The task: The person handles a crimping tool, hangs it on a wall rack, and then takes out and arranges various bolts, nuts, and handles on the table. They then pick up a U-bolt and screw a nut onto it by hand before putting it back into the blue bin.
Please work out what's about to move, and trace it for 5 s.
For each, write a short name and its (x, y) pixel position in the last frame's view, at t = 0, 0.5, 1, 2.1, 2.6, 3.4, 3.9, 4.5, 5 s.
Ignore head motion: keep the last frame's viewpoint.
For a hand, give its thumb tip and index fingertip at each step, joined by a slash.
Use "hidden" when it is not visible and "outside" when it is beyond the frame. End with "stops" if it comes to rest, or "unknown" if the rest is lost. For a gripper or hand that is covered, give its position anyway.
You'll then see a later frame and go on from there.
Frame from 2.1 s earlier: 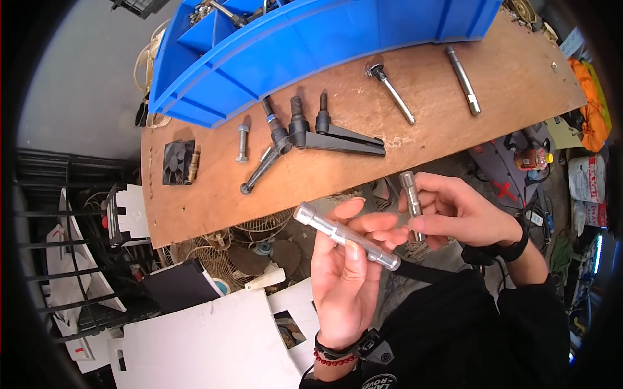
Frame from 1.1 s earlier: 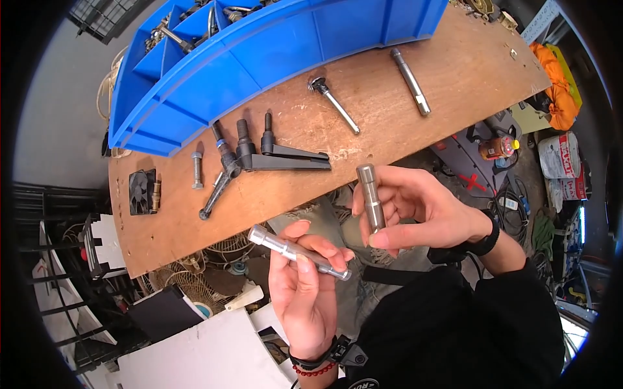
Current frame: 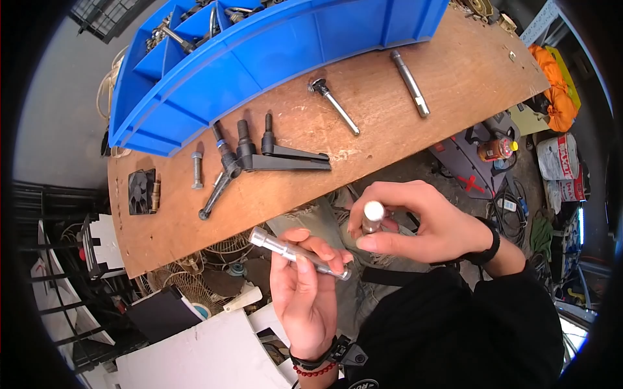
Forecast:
short steel pin: (372, 218) (394, 175) (448, 132) (453, 93) (443, 49) (450, 72) (453, 87) (450, 56) (450, 55)
right hand: (368, 248)/(359, 224) (375, 201)/(367, 192) (461, 101)/(432, 122) (437, 80)/(442, 100) (439, 43)/(431, 45) (431, 57)/(427, 52) (454, 87)/(466, 87) (446, 47)/(455, 50) (442, 53)/(452, 51)

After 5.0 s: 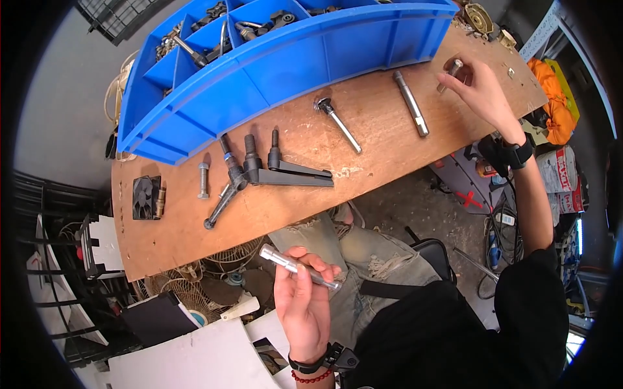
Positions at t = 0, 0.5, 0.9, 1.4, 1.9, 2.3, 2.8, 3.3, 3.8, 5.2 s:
long bright silver pin: (300, 267) (304, 267) (233, 318) (322, 254) (355, 256) (373, 270) (367, 268) (362, 267) (362, 267) (359, 247)
long dark steel pin: (411, 103) (411, 103) (411, 103) (411, 103) (411, 103) (409, 101) (419, 135) (473, 117) (482, 71) (470, 70)
left hand: (298, 271)/(301, 248) (303, 268)/(305, 245) (213, 314)/(210, 275) (297, 262)/(319, 233) (317, 254)/(354, 230) (356, 265)/(381, 252) (365, 266)/(378, 252) (363, 264)/(374, 251) (356, 265)/(372, 249) (350, 244)/(367, 231)
right hand: (443, 74)/(452, 72) (448, 77)/(457, 66) (447, 88)/(456, 76) (458, 99)/(463, 96) (430, 128)/(443, 115) (407, 108)/(426, 102) (433, 120)/(416, 154) (475, 109)/(468, 125) (479, 67)/(475, 67) (452, 92)/(466, 73)

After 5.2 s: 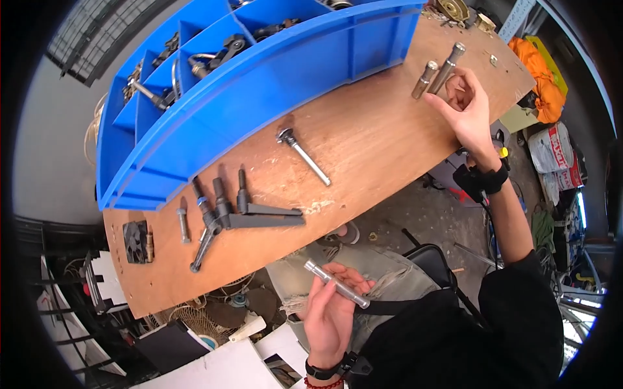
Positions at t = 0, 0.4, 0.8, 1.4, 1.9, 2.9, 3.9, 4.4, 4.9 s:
long bright silver pin: (337, 284) (366, 256) (399, 115) (388, 76) (387, 80) (386, 79) (400, 75) stops
left hand: (326, 283)/(344, 266) (363, 259)/(371, 245) (402, 125)/(398, 116) (402, 83)/(397, 78) (404, 88)/(396, 82) (398, 101)/(387, 94) (402, 94)/(393, 84) (409, 136)/(394, 104) (329, 264)/(325, 251)
right hand: (428, 97)/(442, 73) (443, 101)/(450, 64) (451, 102)/(455, 66) (449, 100)/(446, 70) (447, 99)/(444, 76) (445, 99)/(441, 79) (443, 99)/(441, 80) (442, 99)/(443, 78) (443, 95)/(451, 69)

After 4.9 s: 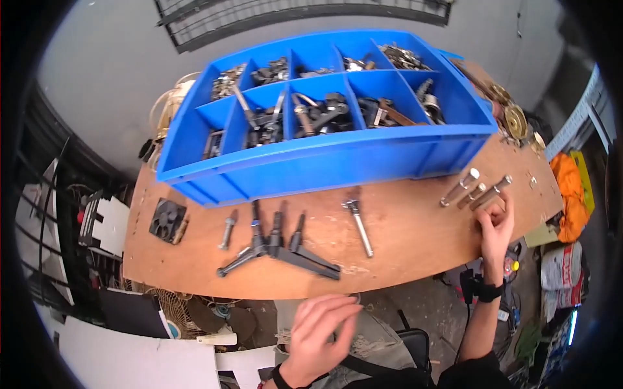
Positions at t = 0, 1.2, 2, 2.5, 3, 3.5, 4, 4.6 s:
steel U-bolt: hidden (270, 111) (270, 111) (271, 111) (229, 56) (387, 229) (364, 217) (372, 241)
left hand: (353, 316)/(357, 305) (340, 215)/(336, 218) (341, 201)/(342, 201) (343, 202)/(345, 200) (342, 202)/(345, 202) (340, 189)/(355, 202) (350, 198)/(351, 189) (356, 205)/(347, 224)
right hand: (482, 211)/(496, 189) (504, 207)/(507, 197) (288, 116)/(314, 118) (269, 102)/(297, 85) (239, 35)/(261, 46) (407, 230)/(406, 226) (383, 217)/(379, 218) (385, 217)/(378, 228)

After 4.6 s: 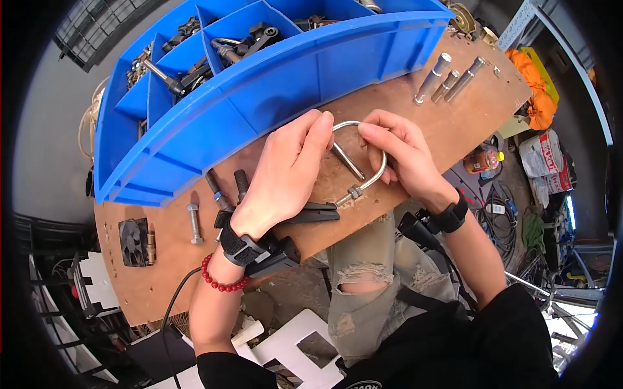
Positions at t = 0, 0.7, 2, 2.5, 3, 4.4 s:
steel U-bolt: (359, 159) (359, 163) (309, 118) (314, 125) (315, 121) (317, 117)
left hand: (326, 121)/(323, 150) (328, 118)/(323, 157) (272, 88)/(280, 113) (259, 85)/(277, 137) (261, 91)/(284, 125) (262, 90)/(285, 117)
right hand: (366, 125)/(361, 142) (371, 128)/(365, 146) (297, 70)/(314, 112) (299, 68)/(327, 115) (301, 65)/(324, 115) (307, 62)/(304, 115)

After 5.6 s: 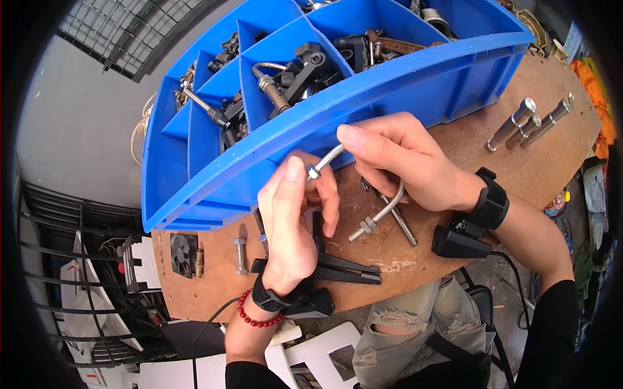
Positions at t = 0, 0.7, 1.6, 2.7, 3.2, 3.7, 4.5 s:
steel U-bolt: (365, 183) (366, 182) (367, 182) (366, 182) (366, 181) (367, 182) (370, 164)
small hex nut: (312, 172) (315, 171) (316, 171) (313, 173) (313, 175) (313, 179) (316, 159)
left hand: (290, 157)/(326, 181) (300, 161)/(326, 181) (293, 157)/(326, 180) (296, 160)/(324, 180) (292, 159)/(326, 183) (288, 158)/(325, 186) (365, 195)/(364, 209)
right hand: (347, 131)/(363, 189) (347, 126)/(371, 186) (347, 129)/(362, 188) (347, 128)/(372, 184) (349, 126)/(372, 183) (347, 128)/(366, 185) (363, 106)/(395, 169)

